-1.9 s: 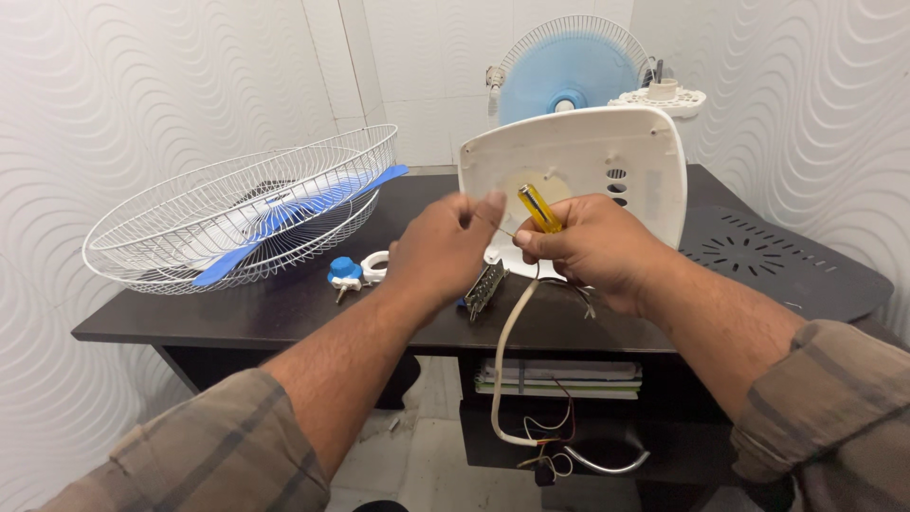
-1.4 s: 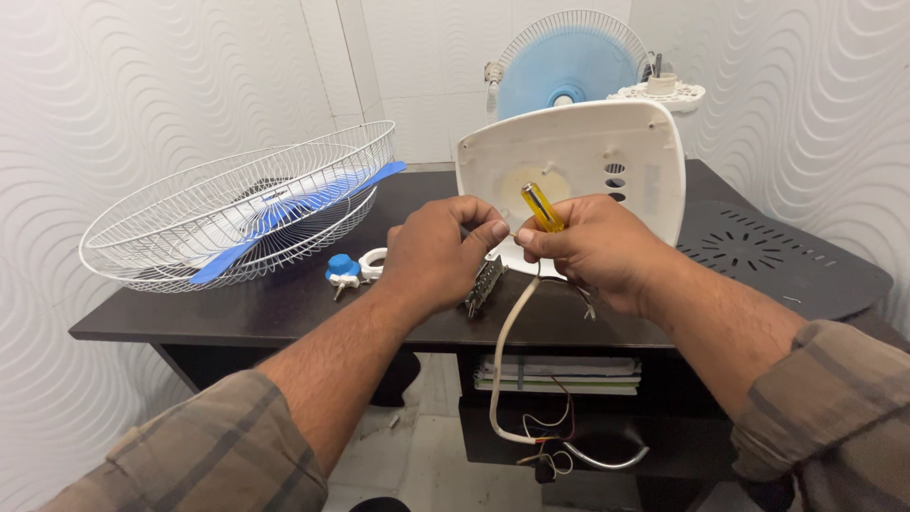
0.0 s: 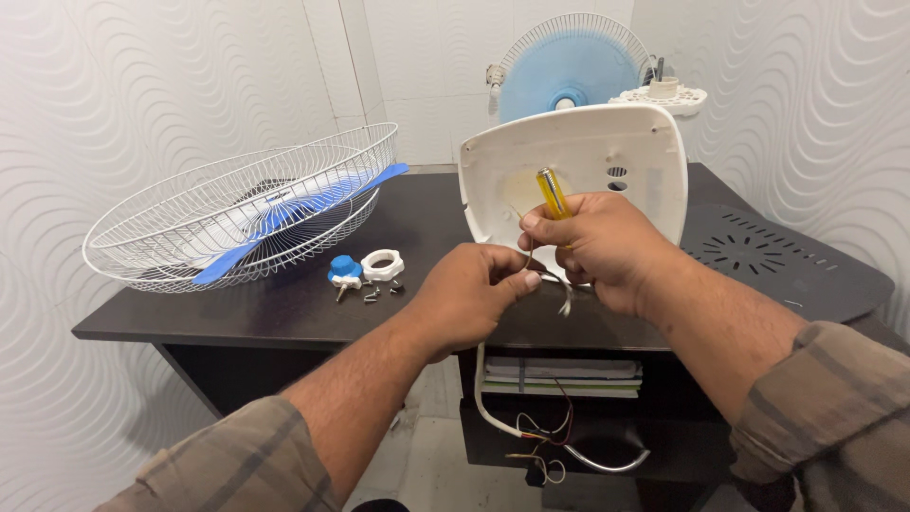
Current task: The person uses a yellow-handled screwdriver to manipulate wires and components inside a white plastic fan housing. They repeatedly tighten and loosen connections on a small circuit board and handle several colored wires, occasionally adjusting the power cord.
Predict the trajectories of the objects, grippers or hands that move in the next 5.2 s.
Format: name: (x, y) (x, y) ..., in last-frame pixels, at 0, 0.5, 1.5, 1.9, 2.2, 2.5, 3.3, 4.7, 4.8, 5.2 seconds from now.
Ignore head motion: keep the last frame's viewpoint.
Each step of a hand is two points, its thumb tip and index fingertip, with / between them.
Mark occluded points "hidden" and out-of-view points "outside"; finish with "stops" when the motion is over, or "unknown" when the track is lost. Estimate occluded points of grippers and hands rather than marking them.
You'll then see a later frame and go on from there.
yellow-handled screwdriver: (559, 208) (550, 230) (565, 235) (563, 232) (562, 232) (564, 234) (572, 229) (567, 231) stops
white sleeved cable with colored wires: (479, 363) (459, 353) (477, 351) (479, 351) (479, 351) (479, 353) (494, 355) stops
left hand: (534, 279)/(535, 283) (509, 248)/(509, 276) (531, 233)/(523, 262) (541, 265)/(524, 269) (533, 254)/(523, 267) (529, 253)/(515, 266) (516, 258)/(518, 278) (535, 254)/(518, 262) (533, 250)/(512, 265) (526, 247)/(511, 266)
right hand: (529, 221)/(528, 231) (524, 240)/(531, 266) (540, 236)/(548, 249) (536, 236)/(545, 253) (538, 237)/(543, 252) (535, 246)/(542, 259) (541, 237)/(548, 249) (537, 240)/(545, 254) stops

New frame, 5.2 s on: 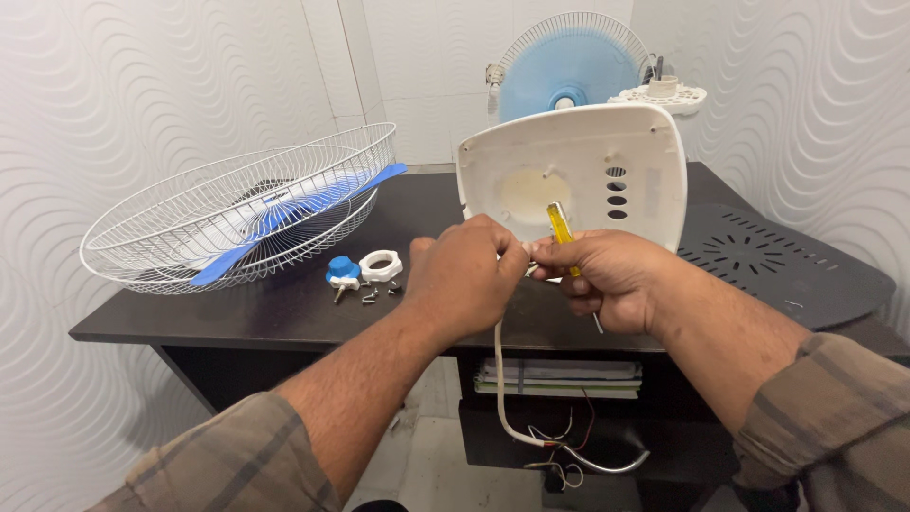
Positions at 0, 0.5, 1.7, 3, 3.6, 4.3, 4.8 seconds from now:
yellow-handled screwdriver: (563, 233) (568, 227) (591, 212) (579, 214) (569, 219) (574, 217) (579, 222)
white sleeved cable with colored wires: (499, 356) (504, 352) (514, 343) (545, 348) (545, 350) (540, 349) (510, 340)
left hand: (524, 248)/(509, 267) (526, 258)/(525, 269) (513, 241)/(518, 218) (506, 213)/(523, 215) (540, 214)/(528, 220) (533, 227)/(530, 228) (508, 202)/(510, 207)
right hand: (534, 245)/(539, 256) (538, 237)/(547, 248) (554, 212)/(549, 217) (530, 232)/(543, 234) (531, 238)/(531, 244) (537, 238)/(541, 236) (545, 235)/(541, 226)

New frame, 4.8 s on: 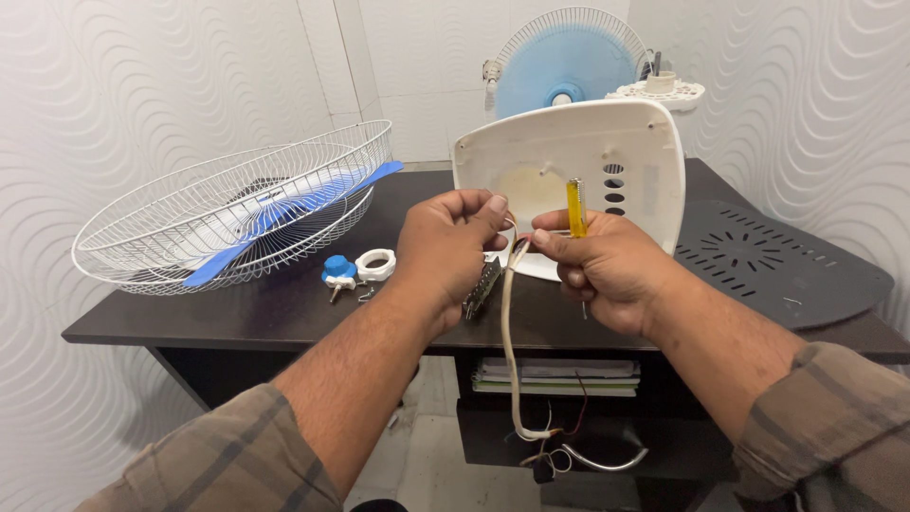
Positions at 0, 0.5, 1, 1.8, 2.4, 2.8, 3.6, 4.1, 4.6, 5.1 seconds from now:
yellow-handled screwdriver: (577, 222) (556, 239) (563, 232) (559, 235) (565, 222) (583, 211) (579, 212) (560, 224) (576, 215) (585, 202)
white sleeved cable with colored wires: (508, 341) (526, 345) (537, 346) (540, 347) (565, 338) (574, 333) (570, 338) (560, 341) (569, 344) (555, 346)
left hand: (505, 202)/(507, 207) (490, 197)/(495, 206) (533, 236)/(528, 214) (526, 221)/(525, 224) (517, 218)/(512, 219) (517, 221)/(518, 211) (511, 228)/(513, 240) (514, 224)/(519, 235) (520, 235)/(523, 242) (515, 233)/(520, 245)
right hand: (542, 236)/(539, 227) (520, 244)/(522, 254) (534, 235)/(540, 247) (526, 237)/(527, 257) (534, 223)/(524, 245) (537, 218)/(536, 219) (544, 224)/(542, 233) (537, 248)/(528, 253) (525, 241)/(527, 229) (533, 204)/(531, 209)

